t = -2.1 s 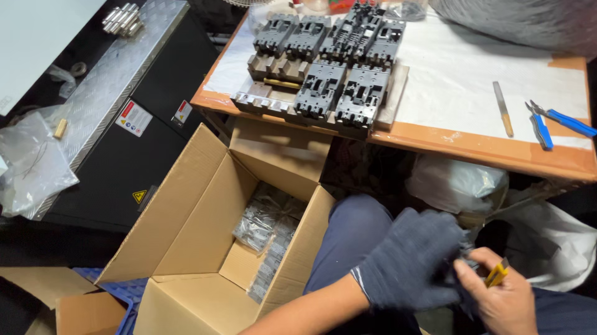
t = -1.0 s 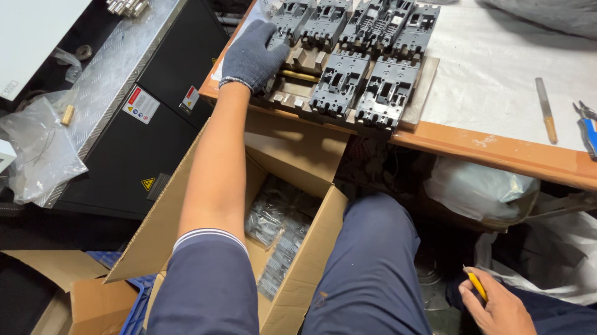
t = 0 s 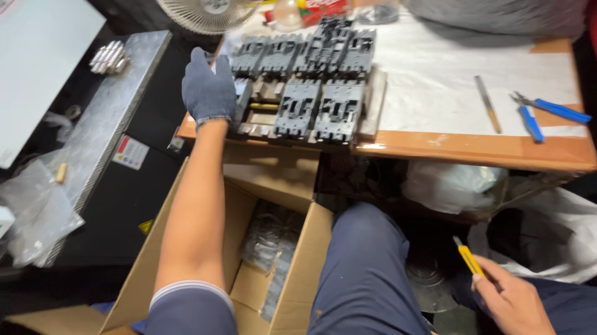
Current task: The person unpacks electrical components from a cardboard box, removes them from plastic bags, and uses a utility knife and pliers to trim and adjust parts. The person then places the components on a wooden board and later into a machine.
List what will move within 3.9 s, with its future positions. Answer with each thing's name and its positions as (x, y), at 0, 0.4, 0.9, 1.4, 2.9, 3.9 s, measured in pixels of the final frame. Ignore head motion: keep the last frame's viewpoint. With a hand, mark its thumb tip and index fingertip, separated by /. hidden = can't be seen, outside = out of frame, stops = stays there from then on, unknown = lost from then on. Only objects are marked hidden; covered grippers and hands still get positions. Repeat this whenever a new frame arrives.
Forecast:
yellow utility knife: (470, 261) (442, 119) (433, 97) stops
gray plastic breaker housing: (297, 109) (296, 111) (285, 110) (286, 106) (419, 254) outside
clear plastic bag: hidden hidden hidden hidden (460, 296) (498, 288)
left hand: (230, 61)/(209, 60) (307, 107)/(284, 89) (298, 111)/(285, 101) (298, 108)/(287, 94) (420, 260)/(438, 245) outside/(482, 318)
right hand: (471, 271)/(470, 254) (463, 134)/(462, 126) (440, 178)/(483, 160) (476, 181)/(475, 181) (488, 297)/(468, 295) (534, 281)/(510, 292)

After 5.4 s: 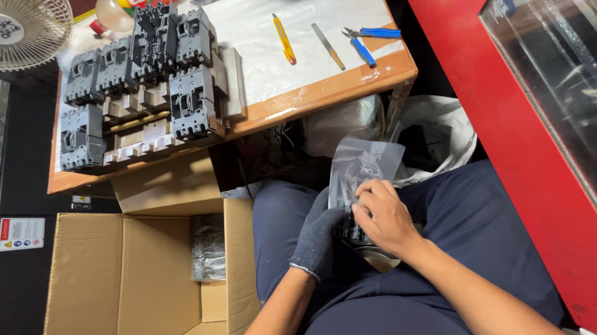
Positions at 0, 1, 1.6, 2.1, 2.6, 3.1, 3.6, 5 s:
gray plastic breaker housing: (354, 223) (364, 229) (258, 206) (182, 318) (205, 287) (208, 292) stops
clear plastic bag: (362, 177) (367, 225) (275, 184) (181, 315) (204, 285) (208, 290) stops
left hand: (339, 210)/(342, 184) (349, 211)/(350, 191) (249, 257)/(216, 230) (172, 313)/(169, 321) (187, 323)/(181, 333) (166, 273)/(154, 278) (290, 222)/(284, 201) (354, 164)/(345, 151)
right hand: (355, 209)/(366, 215) (389, 180)/(386, 180) (273, 242)/(278, 201) (330, 207)/(330, 198) (368, 187)/(367, 175) (331, 121)/(355, 104) (357, 122)/(358, 122) (368, 156)/(366, 142)

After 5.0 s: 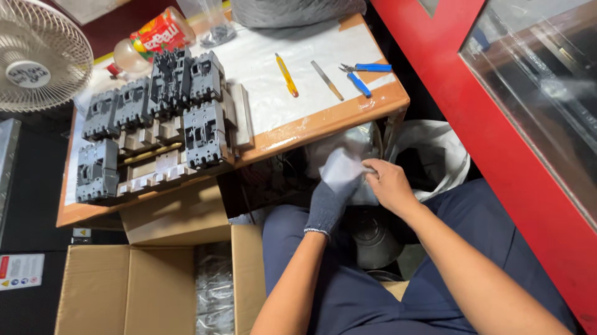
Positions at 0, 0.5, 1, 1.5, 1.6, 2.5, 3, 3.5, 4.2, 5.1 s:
gray plastic breaker housing: (169, 80) (169, 80) (169, 80) (169, 80) (169, 80) (169, 80) (169, 80) (163, 40) hidden (371, 247)
clear plastic bag: (343, 170) (347, 173) (306, 177) (363, 186) (362, 186) (360, 195) (386, 194) (409, 202) (375, 212) (403, 183)
left hand: (357, 179)/(348, 168) (322, 163)/(329, 161) (285, 166)/(290, 162) (341, 174)/(349, 169) (341, 175)/(345, 168) (338, 179)/(335, 170) (236, 132)/(226, 121) (190, 50)/(123, 25) (368, 204)/(374, 195) (344, 245)/(355, 233)
right hand: (370, 172)/(367, 158) (360, 165)/(356, 163) (359, 144)/(373, 134) (366, 174)/(363, 171) (366, 178)/(363, 174) (365, 174)/(369, 194) (388, 175)/(379, 184) (412, 177)/(403, 189) (383, 210)/(370, 201) (414, 171)/(399, 183)

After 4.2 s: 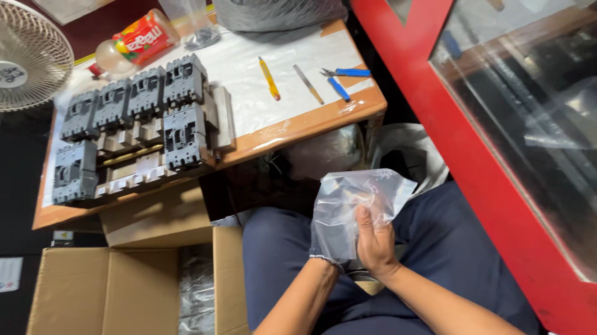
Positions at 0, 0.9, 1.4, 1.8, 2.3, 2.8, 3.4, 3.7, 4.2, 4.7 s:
gray plastic breaker housing: hidden (352, 244) (340, 222) (321, 214) (332, 218) (328, 223) (344, 221) (354, 245) (325, 208) (193, 296)
clear plastic bag: (357, 209) (388, 182) (387, 174) (390, 172) (351, 200) (337, 192) (340, 213) (347, 240) (316, 213) (186, 304)
left hand: (352, 201)/(359, 192) (325, 241)/(337, 229) (308, 221)/(317, 209) (309, 222)/(302, 202) (305, 213)/(311, 191) (318, 215)/(312, 194) (353, 227)/(340, 201) (320, 218)/(324, 201) (287, 234)/(271, 214) (150, 318)/(147, 297)
right hand: (365, 208)/(354, 199) (400, 171)/(384, 182) (390, 180)/(374, 189) (386, 183)/(371, 189) (357, 197)/(343, 217) (342, 209)/(351, 210) (351, 202)/(357, 208) (357, 198)/(352, 193) (329, 229)/(324, 196) (249, 302)/(218, 273)

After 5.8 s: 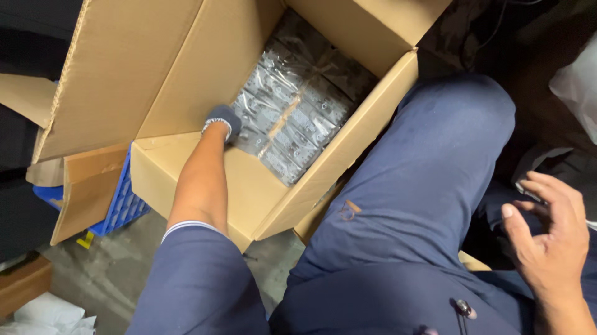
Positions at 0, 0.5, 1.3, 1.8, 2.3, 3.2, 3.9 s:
gray plastic breaker housing: (245, 138) (257, 135) hidden hidden hidden hidden hidden
clear plastic bag: (246, 136) (259, 134) hidden hidden hidden hidden hidden
flat cardboard sheet: hidden hidden hidden hidden hidden (512, 94) (514, 241)
left hand: (234, 122)/(232, 123) (252, 125)/(248, 124) (394, 100)/(391, 83) (392, 103)/(388, 83) (391, 105)/(384, 87) (434, 103)/(449, 46) (413, 234)/(483, 200)
right hand: (506, 204)/(526, 187) (522, 186)/(535, 171) (468, 84)/(474, 71) outside outside outside outside

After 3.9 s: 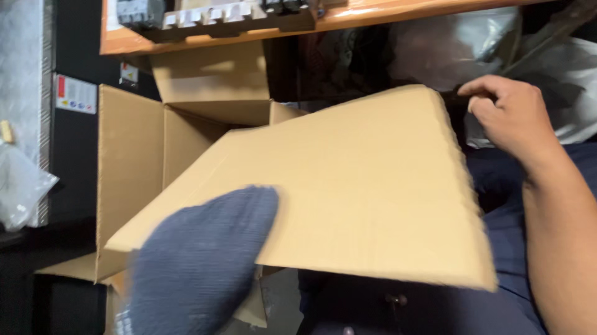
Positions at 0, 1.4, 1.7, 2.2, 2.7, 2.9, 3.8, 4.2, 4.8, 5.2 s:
flat cardboard sheet: (326, 191) (237, 178) (222, 179) stops
gray plastic breaker housing with sprue: hidden hidden hidden hidden hidden hidden outside (572, 163) (498, 168) (460, 139)
left hand: (248, 228)/(266, 187) (275, 172)/(265, 163) (277, 127)/(270, 107) unknown
right hand: (477, 99)/(466, 87) (549, 125)/(543, 128) outside outside unknown

